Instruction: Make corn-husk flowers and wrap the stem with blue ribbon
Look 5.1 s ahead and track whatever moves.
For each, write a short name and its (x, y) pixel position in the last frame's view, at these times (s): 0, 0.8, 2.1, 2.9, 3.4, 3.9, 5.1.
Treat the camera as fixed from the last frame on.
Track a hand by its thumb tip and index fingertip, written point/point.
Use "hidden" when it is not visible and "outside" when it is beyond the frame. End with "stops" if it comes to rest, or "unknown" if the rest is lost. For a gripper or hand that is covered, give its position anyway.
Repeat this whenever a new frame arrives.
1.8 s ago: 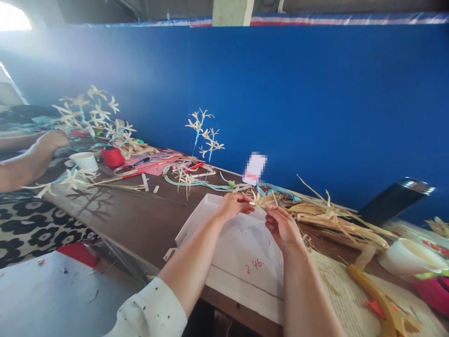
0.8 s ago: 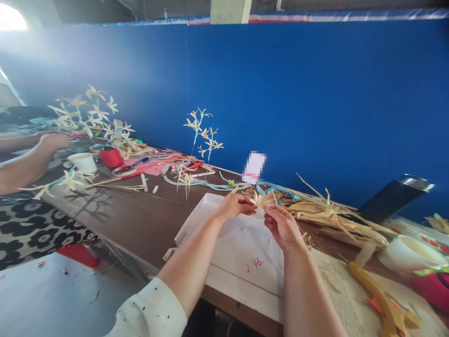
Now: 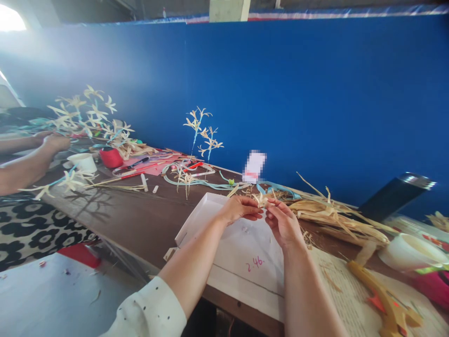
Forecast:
yellow hot glue gun: (376, 291) (376, 291) (376, 291) (376, 291) (376, 291) (376, 291) (397, 292)
left hand: (264, 209)/(260, 207) (264, 209)/(260, 208) (263, 207)/(260, 207) (255, 202)/(257, 202) (253, 200)/(254, 201) (253, 200)/(254, 200) (255, 202)/(255, 203)
right hand: (268, 203)/(269, 199) (268, 203)/(268, 199) (272, 201)/(271, 200) (290, 198)/(292, 198) (394, 242)/(401, 238) (402, 323)/outside (377, 315)/(404, 317)

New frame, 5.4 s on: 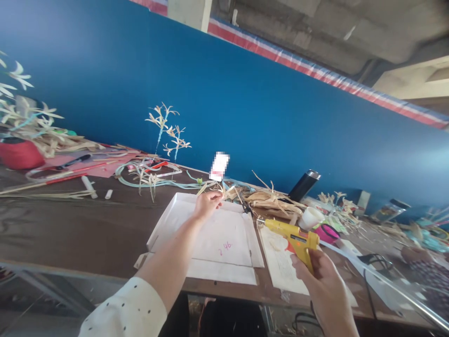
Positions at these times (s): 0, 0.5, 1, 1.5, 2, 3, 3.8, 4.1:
yellow hot glue gun: (296, 239) (294, 233) (282, 217) (280, 220) (277, 223) (261, 219) stops
left hand: (224, 196)/(225, 197) (228, 194)/(226, 195) (229, 194)/(228, 194) (231, 195)/(229, 196) (231, 196)/(232, 197) (233, 199)/(233, 200) stops
right hand: (293, 255)/(301, 249) (283, 240)/(283, 236) (264, 225)/(262, 218) (265, 224)/(264, 220) (262, 227)/(261, 227) (247, 225)/(250, 227) stops

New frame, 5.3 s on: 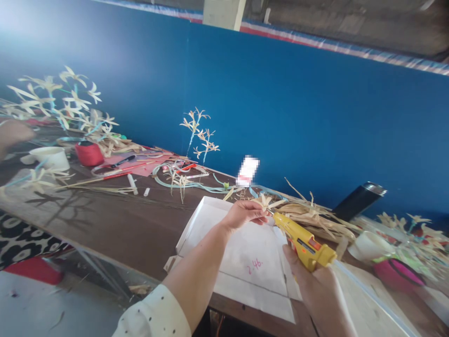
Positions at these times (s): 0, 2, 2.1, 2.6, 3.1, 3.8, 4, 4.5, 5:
yellow hot glue gun: (305, 243) (350, 278) (348, 277) (336, 264) stops
left hand: (268, 212)/(268, 214) (270, 214)/(268, 215) (270, 214)/(268, 214) (266, 208)/(264, 209) (259, 202)/(257, 203) (256, 206)/(259, 204) (256, 204)/(259, 203) (253, 204)/(257, 201) (252, 204)/(257, 202)
right hand: (286, 245)/(286, 250) (342, 272)/(341, 282) (344, 280)/(354, 299) (293, 206)/(292, 207) (270, 199)/(266, 199) (265, 201)/(263, 203) stops

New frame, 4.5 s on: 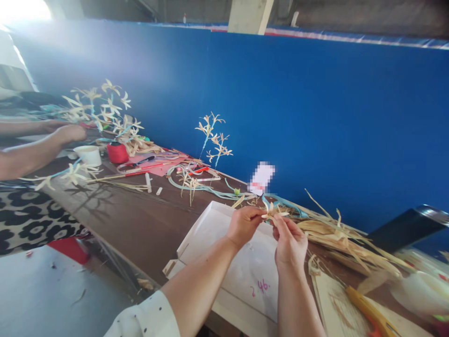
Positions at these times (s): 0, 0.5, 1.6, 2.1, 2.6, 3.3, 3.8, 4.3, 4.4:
right hand: (277, 214)/(274, 217) (276, 214)/(273, 217) (276, 214)/(271, 216) (275, 216)/(280, 206) (281, 214)/(293, 203) (279, 213)/(292, 204) (277, 213)/(287, 202) (271, 214)/(272, 212) (267, 215)/(268, 214)

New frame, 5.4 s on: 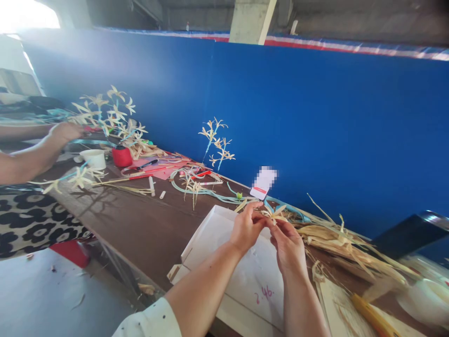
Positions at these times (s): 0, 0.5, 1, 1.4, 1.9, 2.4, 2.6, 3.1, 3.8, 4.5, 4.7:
corn-husk flower: (273, 213) (273, 214) (275, 216) (277, 217) (282, 217) (279, 216) (279, 216) (279, 215) (268, 216) stops
left hand: (267, 220)/(262, 204) (267, 219)/(270, 217) (267, 220)/(266, 206) (269, 221)/(267, 207) (274, 227)/(275, 212) (268, 224)/(272, 229) (265, 222)/(271, 225) (270, 222)/(274, 221) (261, 209)/(258, 199) (262, 214)/(261, 203) (262, 214)/(261, 204)

